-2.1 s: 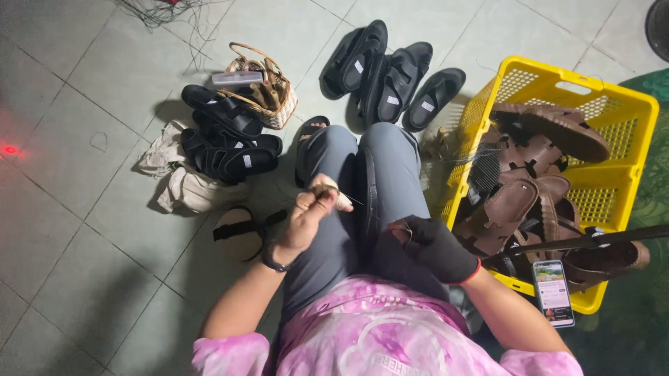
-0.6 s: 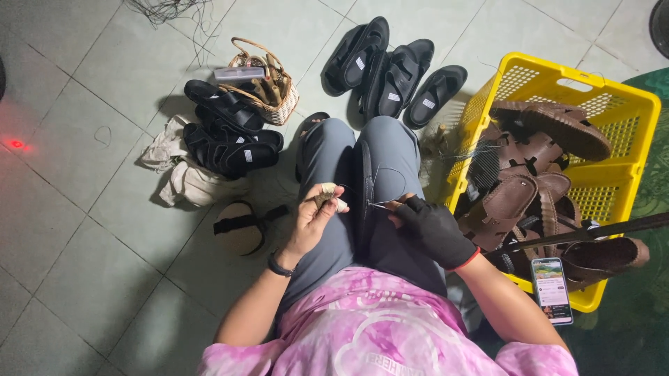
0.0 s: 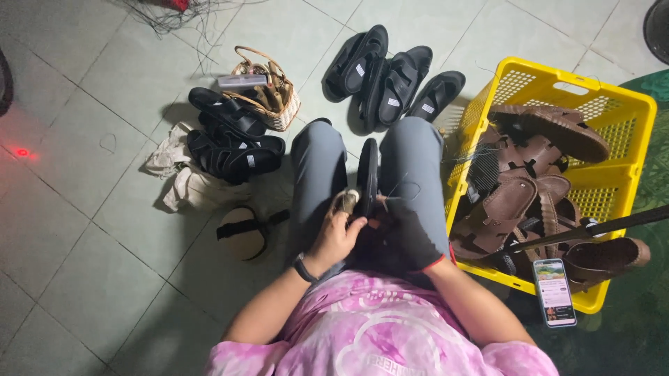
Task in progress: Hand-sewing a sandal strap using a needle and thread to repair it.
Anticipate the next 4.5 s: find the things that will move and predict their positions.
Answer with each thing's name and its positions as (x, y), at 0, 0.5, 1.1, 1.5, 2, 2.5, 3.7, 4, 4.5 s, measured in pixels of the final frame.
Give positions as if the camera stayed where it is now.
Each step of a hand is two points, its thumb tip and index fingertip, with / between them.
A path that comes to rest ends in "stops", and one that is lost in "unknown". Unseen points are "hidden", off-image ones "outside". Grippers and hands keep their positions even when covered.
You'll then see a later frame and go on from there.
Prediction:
black sandal: (367, 184) (364, 194) (360, 190) (356, 192) (356, 193) (358, 201) (365, 189) stops
sewing awl: (385, 205) (401, 180) (381, 186) (380, 188) (377, 191) (375, 194) (377, 199) (395, 199) (406, 209)
thin black thread: (408, 189) hidden hidden hidden hidden hidden hidden hidden (357, 188)
left hand: (367, 217)/(359, 193) (354, 201)/(356, 185) (352, 199)/(350, 174) (346, 197)/(344, 182) (343, 200)/(341, 188) (356, 217)/(350, 206) (357, 222)/(362, 227) (323, 194)/(346, 182) (335, 142)/(351, 162)
right hand: (364, 213)/(372, 188) (379, 183)/(378, 167) (368, 186)/(367, 179) (366, 199)/(359, 186) (366, 196)/(361, 186) (370, 225)/(366, 207) (366, 216)/(375, 176) (393, 217)/(389, 183) (395, 216)/(387, 212)

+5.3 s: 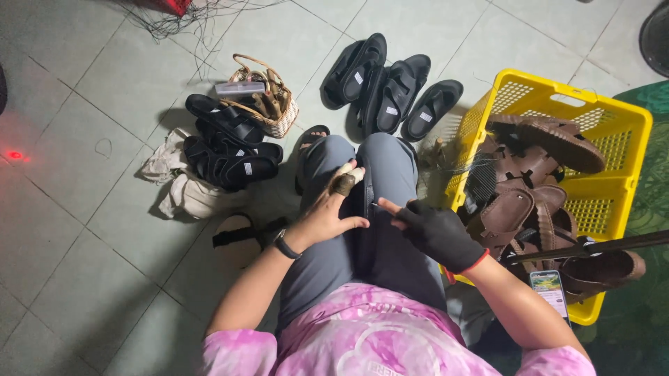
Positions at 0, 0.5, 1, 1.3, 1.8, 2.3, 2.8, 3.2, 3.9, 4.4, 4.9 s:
sewing awl: (384, 207) (383, 210) (380, 217) (381, 213) (382, 213) (419, 211) (384, 223) (386, 219) (393, 226) (399, 210) (381, 209)
left hand: (371, 227)/(364, 172) (372, 229)/(365, 170) (375, 232)/(368, 174) (381, 234)/(366, 176) (359, 211)/(362, 206) (381, 220)/(371, 210) (371, 229)/(362, 234) (371, 232)/(362, 235) (344, 200)/(351, 203) (362, 225)/(347, 206) (314, 188)/(302, 180)
right hand: (395, 225)/(385, 203) (396, 226)/(392, 217) (392, 237)/(387, 222) (392, 230)/(391, 213) (393, 226)/(390, 208) (428, 240)/(420, 218) (404, 231)/(400, 224) (398, 235)/(397, 225) (389, 236)/(386, 227) (380, 219)/(378, 216) (393, 228)/(382, 201)

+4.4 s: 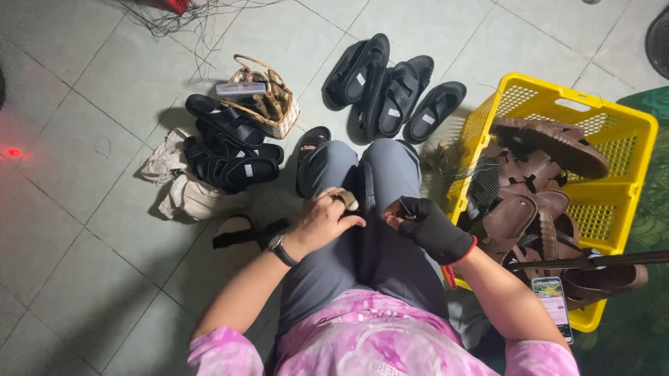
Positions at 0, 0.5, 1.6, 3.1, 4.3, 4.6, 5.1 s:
sewing awl: (405, 210) (387, 209) (386, 211) (388, 212) (400, 217) (404, 218) (402, 208)
left hand: (367, 225)/(352, 206) (319, 187)/(307, 179) (374, 228)/(365, 191) (373, 218)/(365, 199) (373, 222)/(351, 204) (353, 192)/(359, 191) (365, 220)/(352, 202)
right hand: (385, 219)/(383, 217) (399, 228)/(388, 201) (408, 233)/(400, 216) (399, 226)/(389, 205) (466, 179)/(461, 151) (394, 232)/(395, 225) (388, 219)/(386, 214)

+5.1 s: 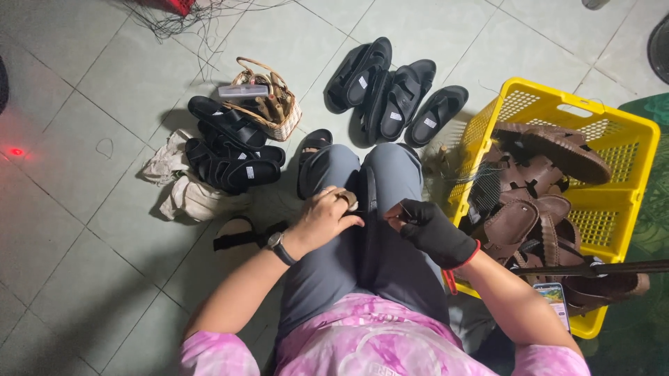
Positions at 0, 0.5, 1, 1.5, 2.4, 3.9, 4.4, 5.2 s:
sewing awl: (402, 211) (404, 212) (386, 210) (387, 212) (386, 215) (392, 218) (470, 191) (410, 211)
left hand: (366, 223)/(353, 205) (313, 184)/(309, 179) (375, 230)/(366, 173) (377, 232)/(371, 176) (383, 238)/(376, 180) (385, 226)/(378, 229) (385, 232)/(362, 214) (371, 221)/(360, 209)
right hand: (389, 222)/(386, 217) (406, 225)/(397, 205) (400, 222)/(386, 208) (412, 234)/(387, 206) (394, 225)/(384, 201) (411, 237)/(405, 223) (493, 171)/(483, 151) (393, 221)/(390, 215)

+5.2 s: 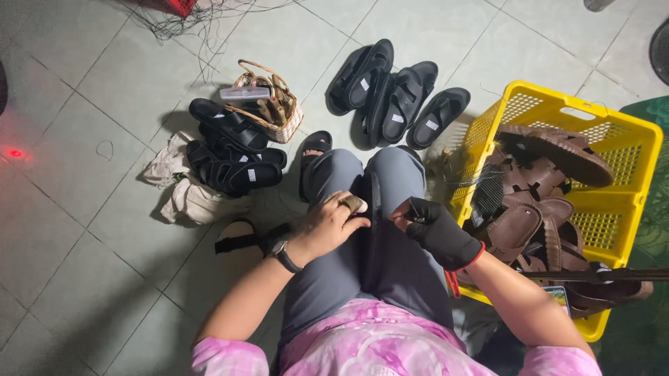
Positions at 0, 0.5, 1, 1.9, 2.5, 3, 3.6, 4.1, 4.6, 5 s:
black sandal: (371, 211) (371, 214) (372, 222) (381, 217) (388, 219) (384, 219) (395, 217) (388, 217) (375, 217) (377, 215)
sewing awl: (412, 211) (401, 205) (403, 222) (404, 227) (409, 229) (401, 232) (409, 228) (400, 230) (405, 236) (434, 215)
left hand: (372, 221)/(361, 209) (381, 240)/(363, 198) (390, 257)/(371, 226) (384, 251)/(385, 187) (391, 253)/(396, 192) (389, 253)/(399, 193) (400, 253)/(379, 215) (380, 235)/(376, 220) (397, 244)/(385, 229) (390, 237)/(378, 218)
right hand: (394, 220)/(391, 215) (388, 212)/(385, 203) (388, 238)/(385, 223) (420, 247)/(422, 236) (441, 249)/(424, 230) (426, 242)/(413, 231) (421, 241)/(417, 222) (416, 242)/(407, 223) (430, 262)/(426, 247) (453, 247)/(430, 221)

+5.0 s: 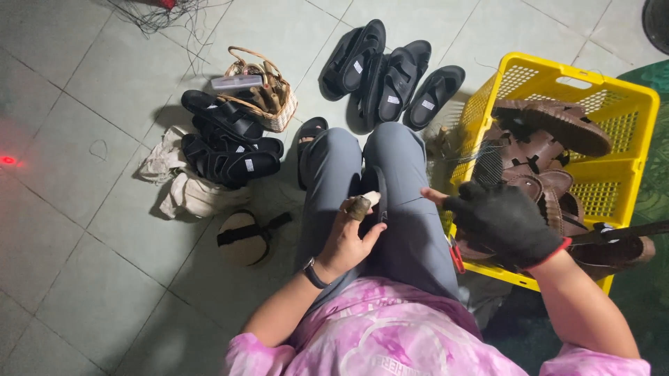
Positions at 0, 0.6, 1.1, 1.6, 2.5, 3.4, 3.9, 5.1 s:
sewing awl: (431, 198) (392, 222) (390, 220) (389, 218) (382, 227) (391, 201) (403, 211) (396, 218)
left hand: (388, 223)/(375, 204) (373, 228)/(369, 234) (372, 230)/(367, 235) (370, 230)/(364, 236) (367, 224)/(355, 231) (371, 227)/(353, 214) (313, 188)/(294, 174) (391, 234)/(395, 173)
right hand: (451, 230)/(427, 205) (409, 236)/(406, 227) (411, 239)/(400, 222) (408, 237)/(400, 221) (391, 222)/(382, 204) (384, 219)/(377, 214) (412, 223)/(402, 201) (423, 230)/(395, 204)

